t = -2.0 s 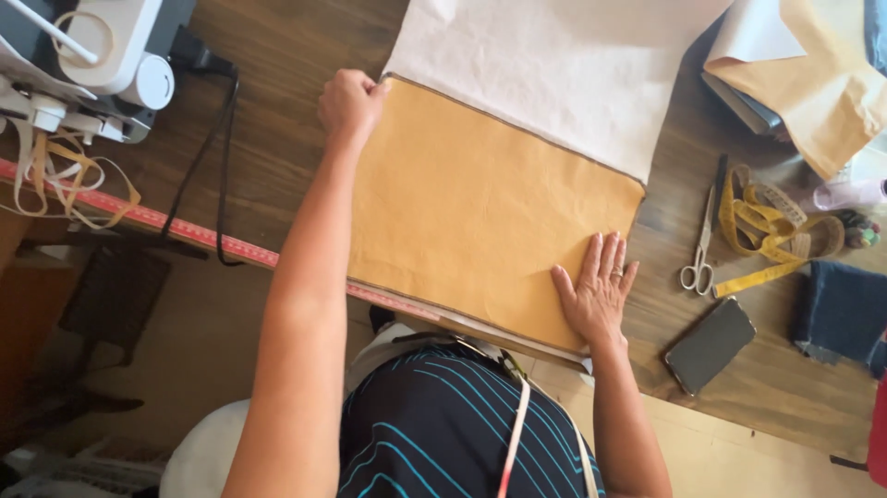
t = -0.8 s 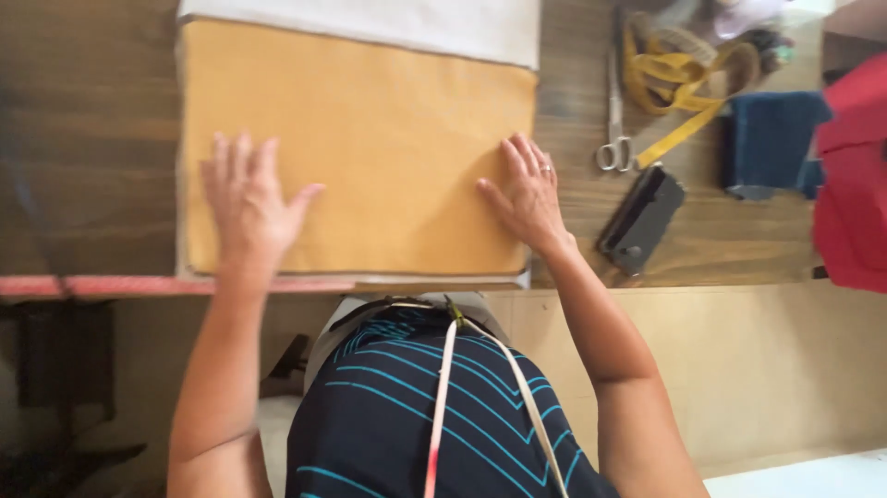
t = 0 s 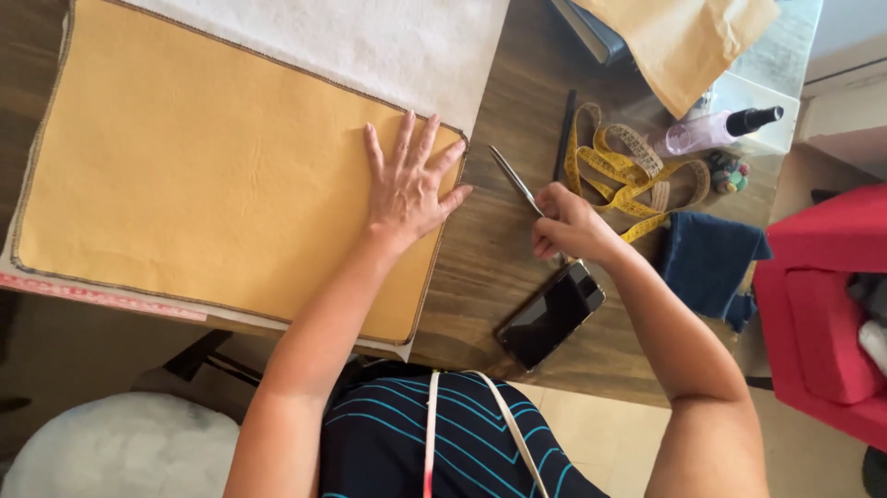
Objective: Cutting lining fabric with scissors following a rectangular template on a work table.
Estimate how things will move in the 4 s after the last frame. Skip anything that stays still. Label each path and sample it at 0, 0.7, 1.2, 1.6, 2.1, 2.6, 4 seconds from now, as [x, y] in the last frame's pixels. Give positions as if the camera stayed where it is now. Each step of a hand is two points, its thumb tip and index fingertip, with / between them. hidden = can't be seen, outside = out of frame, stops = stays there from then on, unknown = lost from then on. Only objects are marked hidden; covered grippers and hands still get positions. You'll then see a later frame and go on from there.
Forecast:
metal scissors: [534, 205] [533, 183] [520, 136] [520, 130] [521, 127] [502, 120] [450, 103]
left hand: [472, 186]/[462, 145] [472, 178]/[449, 134] [470, 173]/[439, 128] [470, 176]/[431, 126] [468, 174]/[422, 121] [466, 164]/[410, 108] [423, 148]/[382, 115]
right hand: [536, 226]/[538, 205] [542, 198]/[531, 206] [532, 162]/[526, 154] [536, 163]/[529, 146] [542, 165]/[537, 147] [517, 152]/[518, 143] [464, 134]/[479, 131]

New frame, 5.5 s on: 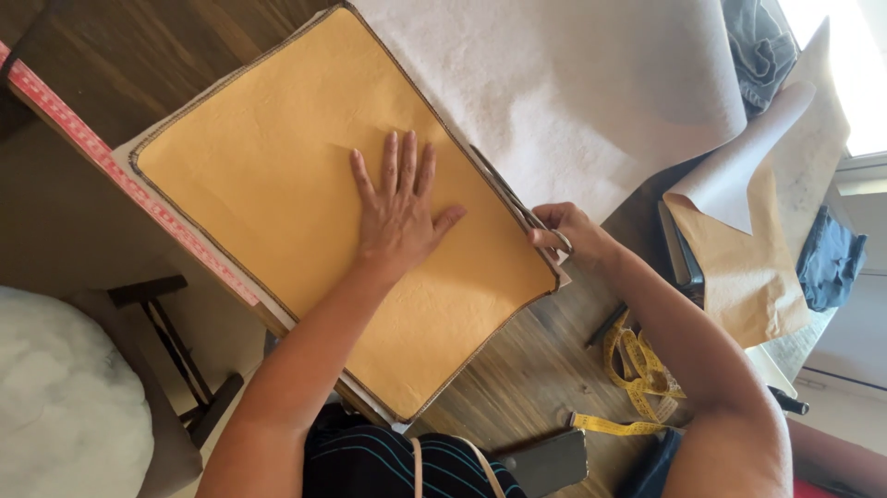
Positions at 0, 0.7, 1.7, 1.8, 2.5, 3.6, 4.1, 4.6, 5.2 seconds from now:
yellow rectangular fabric template: [346, 214] [346, 214] [346, 214] [346, 214] [346, 214] [346, 214] [346, 214] [374, 223] [381, 266]
metal scissors: [521, 208] [492, 176] [466, 146] [463, 145] [441, 104] [402, 59] [471, 62] [542, 197] [599, 193]
white rectangular lining piece: hidden hidden hidden hidden hidden hidden hidden [265, 293] [377, 102]
left hand: [464, 210]/[429, 148] [463, 213]/[424, 148] [464, 220]/[422, 150] [464, 221]/[421, 150] [464, 220]/[420, 152] [464, 217]/[421, 153] [411, 168]/[376, 107] [314, 126]/[266, 67] [219, 156]/[177, 149]
right hand: [518, 235]/[527, 238] [490, 209]/[500, 210] [459, 183]/[474, 182] [459, 185]/[475, 184] [436, 140]/[453, 145] [394, 86]/[414, 97] [455, 114]/[476, 102] [523, 247]/[533, 225] [579, 245]/[585, 233]

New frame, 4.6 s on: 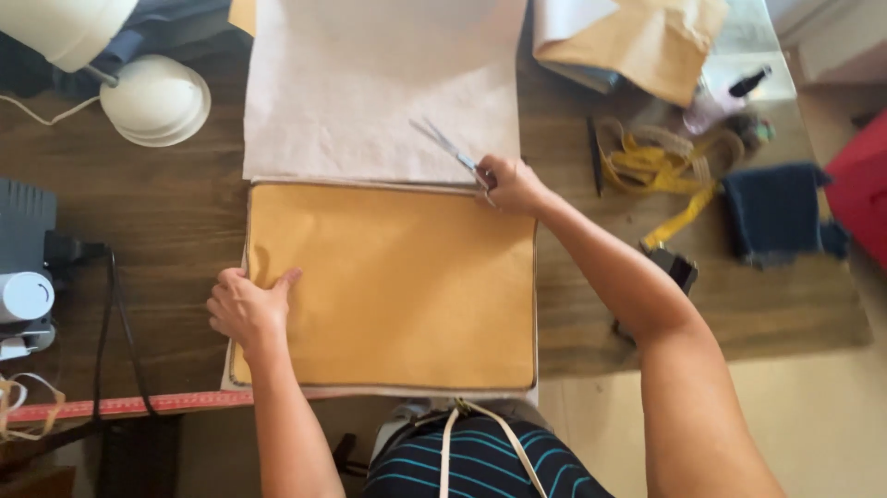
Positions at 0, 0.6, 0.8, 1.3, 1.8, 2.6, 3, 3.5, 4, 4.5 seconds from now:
yellow rectangular fabric template: [391, 286] [420, 307] [361, 285] [384, 254] [395, 178] [361, 379] [364, 435] outside [440, 402] [396, 340]
metal scissors: [462, 158] [484, 119] outside [561, 33] [540, 75] [547, 294] [567, 352] [576, 403] [618, 344] [555, 305]
long white lining fabric: [384, 76] [384, 76] [384, 76] [384, 76] outside [364, 179] [374, 231] [402, 317] [378, 215] [378, 215]
white rectangular lining piece: [381, 393] [308, 227] [480, 111] outside outside stops
left hand: [300, 275]/[243, 276] [271, 349]/[249, 369] [245, 352]/[224, 355] [238, 304]/[230, 271] [290, 143]/[271, 141] [261, 372]/[244, 371] [265, 437]/[252, 437] outside [209, 291]/[218, 301] [285, 299]/[262, 293]
right hand: [486, 197]/[477, 179] [510, 160]/[505, 148] [583, 7]/outside outside [535, 126]/[550, 115] [531, 329]/[551, 321] [548, 390]/[566, 386] [542, 439]/[561, 416] [570, 354]/[578, 343] [543, 337]/[558, 328]

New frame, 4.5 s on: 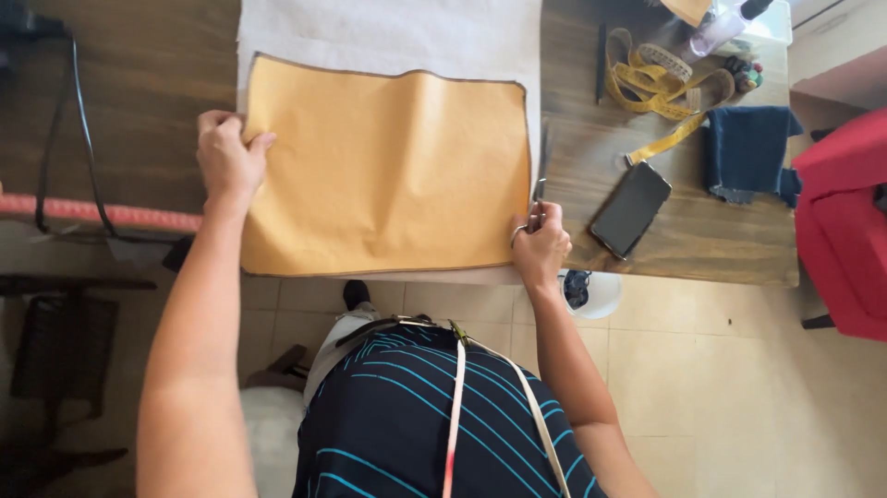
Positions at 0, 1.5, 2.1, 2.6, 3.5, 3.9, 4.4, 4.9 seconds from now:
yellow rectangular fabric template: [388, 169] [388, 156] [384, 155] [384, 147] [390, 138] [389, 137] [382, 125] [382, 125]
metal scissors: [539, 187] [551, 187] [558, 195] [557, 195] [557, 200] [558, 192] [568, 198] [595, 100]
left hand: [268, 137]/[244, 125] [261, 126]/[248, 113] [242, 117]/[235, 108] [239, 109]/[228, 114] [242, 113]/[238, 118] [244, 94]/[238, 79] [366, 79]/[312, 33] [371, 52]/[308, 17]
right hand: [522, 216]/[537, 211] [532, 228]/[541, 218] [530, 227]/[542, 223] [525, 228]/[542, 225] [529, 226]/[547, 230] [530, 224]/[547, 225] [552, 216]/[562, 217] [605, 115]/[603, 129]

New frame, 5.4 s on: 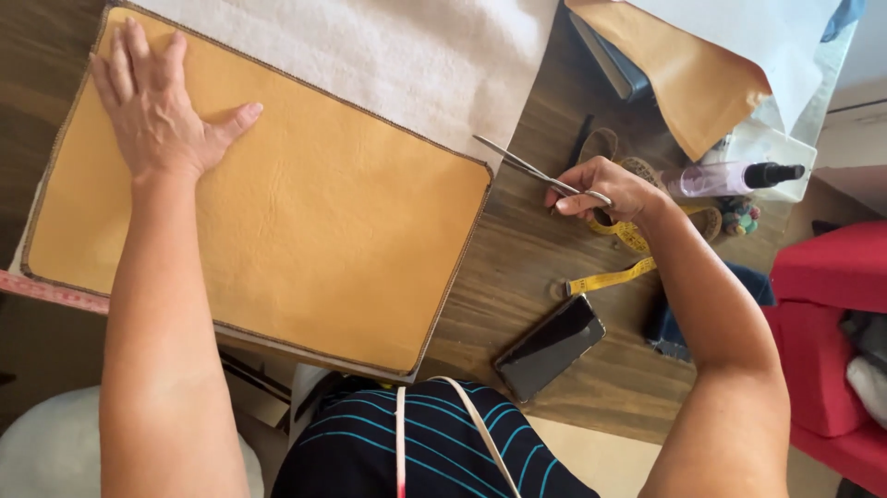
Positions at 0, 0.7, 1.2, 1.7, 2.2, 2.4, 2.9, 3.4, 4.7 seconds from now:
metal scissors: [546, 178] [538, 175] [525, 166] [504, 156] [515, 162] [508, 159] [489, 156] [466, 143] [407, 118]
left hand: [259, 109]/[180, 38] [263, 107]/[180, 34] [261, 110]/[182, 31] [260, 111]/[179, 35] [257, 112]/[175, 20] [257, 112]/[177, 28] [259, 112]/[174, 33] [258, 112]/[176, 39] [254, 112]/[168, 35]
right hand: [558, 208]/[549, 204] [551, 210]/[562, 205] [538, 204]/[556, 195] [523, 175]/[522, 184] [533, 196]/[545, 191] [529, 187]/[532, 190] [506, 189]/[524, 184] [479, 174]/[483, 173] [424, 149]/[442, 148]

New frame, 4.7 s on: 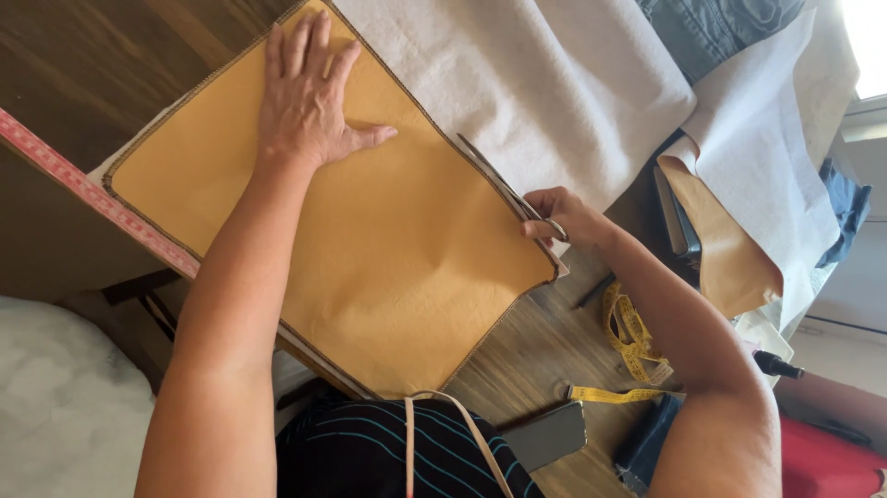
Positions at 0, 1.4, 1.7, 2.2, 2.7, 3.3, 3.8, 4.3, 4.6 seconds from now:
yellow rectangular fabric template: [333, 214] [333, 214] [333, 214] [333, 214] [333, 214] [333, 214] [333, 214] [333, 214] [365, 243]
metal scissors: [516, 198] [465, 143] [446, 120] [421, 95] [402, 66] [389, 54] [376, 32] [508, 176] [524, 298]
left hand: [389, 135]/[352, 42] [393, 132]/[337, 32] [395, 126]/[332, 32] [388, 115]/[327, 27] [384, 119]/[328, 32] [381, 120]/[326, 29] [384, 120]/[326, 25] [322, 109]/[265, 29] [291, 131]/[260, 65]
right hand: [524, 231]/[529, 233] [463, 180]/[500, 178] [443, 146]/[472, 156] [420, 127]/[442, 138] [400, 106]/[417, 108] [378, 94]/[399, 92] [371, 71]/[394, 67] [482, 232]/[516, 210] [472, 312]/[514, 313]

